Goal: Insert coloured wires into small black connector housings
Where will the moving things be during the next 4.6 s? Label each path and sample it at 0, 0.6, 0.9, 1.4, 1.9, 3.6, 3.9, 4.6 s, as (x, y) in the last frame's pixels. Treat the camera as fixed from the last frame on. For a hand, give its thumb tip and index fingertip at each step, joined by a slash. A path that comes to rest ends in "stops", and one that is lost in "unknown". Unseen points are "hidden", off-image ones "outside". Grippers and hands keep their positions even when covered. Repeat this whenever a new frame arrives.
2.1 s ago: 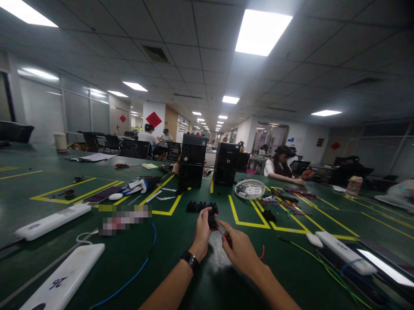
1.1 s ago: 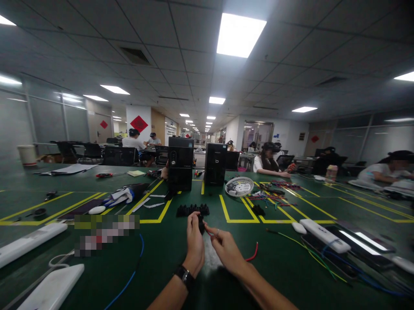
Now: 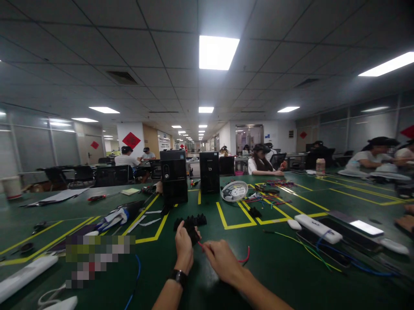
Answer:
black connector housing: (192, 232) (189, 236) (192, 237) (185, 231) (205, 240) (210, 218) stops
red wire: (241, 262) (236, 268) (242, 267) (239, 261) (221, 267) (200, 262) (160, 277) hidden
left hand: (187, 226)/(184, 219) (188, 226)/(188, 221) (186, 227)/(181, 217) (176, 225)/(177, 221) (190, 226)/(195, 226) outside outside (242, 260)/(244, 251)
right hand: (205, 247)/(202, 256) (200, 252)/(197, 261) (203, 242)/(199, 256) (201, 253)/(203, 264) (208, 248)/(203, 232) (203, 260)/(202, 261) (155, 242)/(156, 246) unknown

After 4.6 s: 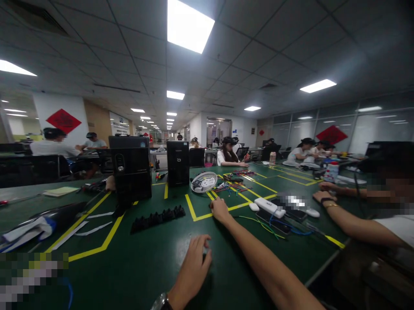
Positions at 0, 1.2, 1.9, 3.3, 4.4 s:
green wire: (259, 222) (228, 235) (212, 243) (211, 243) (205, 262)
left hand: (211, 249)/(213, 240) (158, 227)/(166, 221) (166, 228)/(170, 219) (162, 226)/(170, 223) (158, 228)/(158, 223)

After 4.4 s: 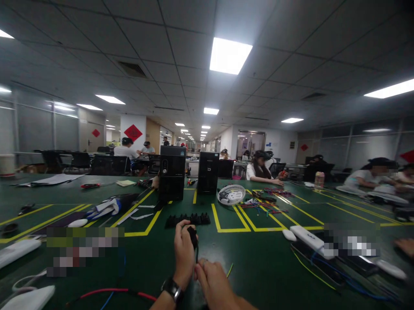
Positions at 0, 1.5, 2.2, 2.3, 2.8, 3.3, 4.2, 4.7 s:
black connector housing: (192, 236) (206, 247) (217, 218) (217, 217) (213, 218) (216, 218) stops
green wire: (229, 271) (202, 257) (202, 257) (202, 257) (202, 257) (152, 268) (125, 295) (120, 294)
left hand: (189, 228)/(189, 224) (197, 228)/(201, 231) (226, 273)/(231, 271) (225, 273)/(230, 270) (225, 275)/(228, 273) outside outside (171, 210)/(169, 213)
right hand: (198, 263)/(195, 278) (207, 256)/(205, 236) (218, 220)/(214, 215) (217, 219)/(213, 214) (212, 219)/(210, 218) (182, 265)/(180, 269) (118, 262)/(123, 271) (188, 270)/(184, 268)

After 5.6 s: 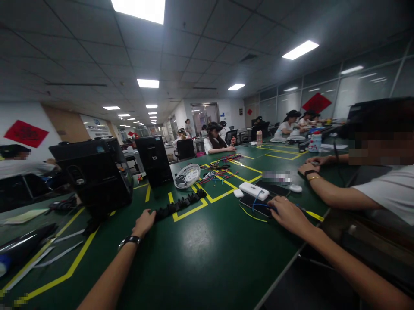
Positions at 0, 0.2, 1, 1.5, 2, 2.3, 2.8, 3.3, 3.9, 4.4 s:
black connector housing: (159, 215) (165, 212) (171, 210) (149, 236) (156, 236) (153, 238) (158, 236) (157, 239) (157, 242) (157, 243)
short blue wire: (255, 203) (256, 202) (252, 205) (178, 246) (164, 229) (162, 229) (168, 229) (169, 228) (168, 231) (167, 231)
row of black connector housings: (183, 203) (189, 200) stops
right hand: (272, 208)/(268, 205) (274, 211)/(268, 206) (244, 184)/(240, 182) (153, 225)/(156, 224) (158, 234)/(160, 230) (157, 238)/(159, 234) (160, 236)/(162, 232) (162, 236)/(162, 228) (163, 240)/(158, 236) (161, 241)/(156, 237)

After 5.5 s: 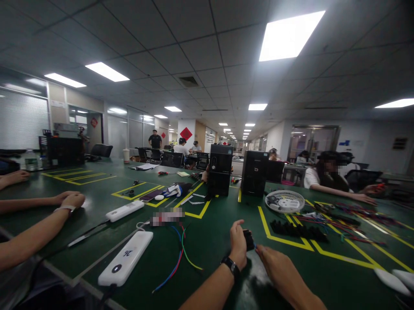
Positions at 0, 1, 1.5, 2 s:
black connector housing: (248, 240) (250, 236) (234, 223) (264, 223)
short blue wire: (257, 248) (261, 241) (258, 244) (257, 263)
left hand: (241, 224)/(244, 220) (246, 224)/(248, 218) (223, 213)/(225, 213) unknown
right hand: (260, 252)/(254, 255) (265, 244)/(263, 251) (261, 251)/(260, 262) (264, 265)/(256, 250)

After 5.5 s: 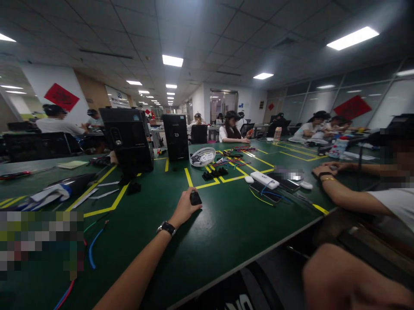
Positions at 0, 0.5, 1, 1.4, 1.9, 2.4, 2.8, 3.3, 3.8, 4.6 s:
black connector housing: (195, 198) (182, 198) (177, 191) (173, 190) (178, 193) (179, 190) (179, 190) (181, 187) (170, 194) (169, 196)
yellow wire: (260, 198) (253, 194) (202, 186) (185, 190) (186, 190) (188, 189) (188, 189) (190, 189) (178, 191) (177, 198)
left hand: (202, 206)/(198, 193) (194, 201)/(188, 191) (184, 191)/(181, 187) (178, 188)/(177, 186) (183, 190)/(184, 187) (184, 190)/(184, 185) (185, 190)/(184, 184) (187, 188)/(185, 182) (164, 183)/(173, 186) (165, 189)/(163, 187)

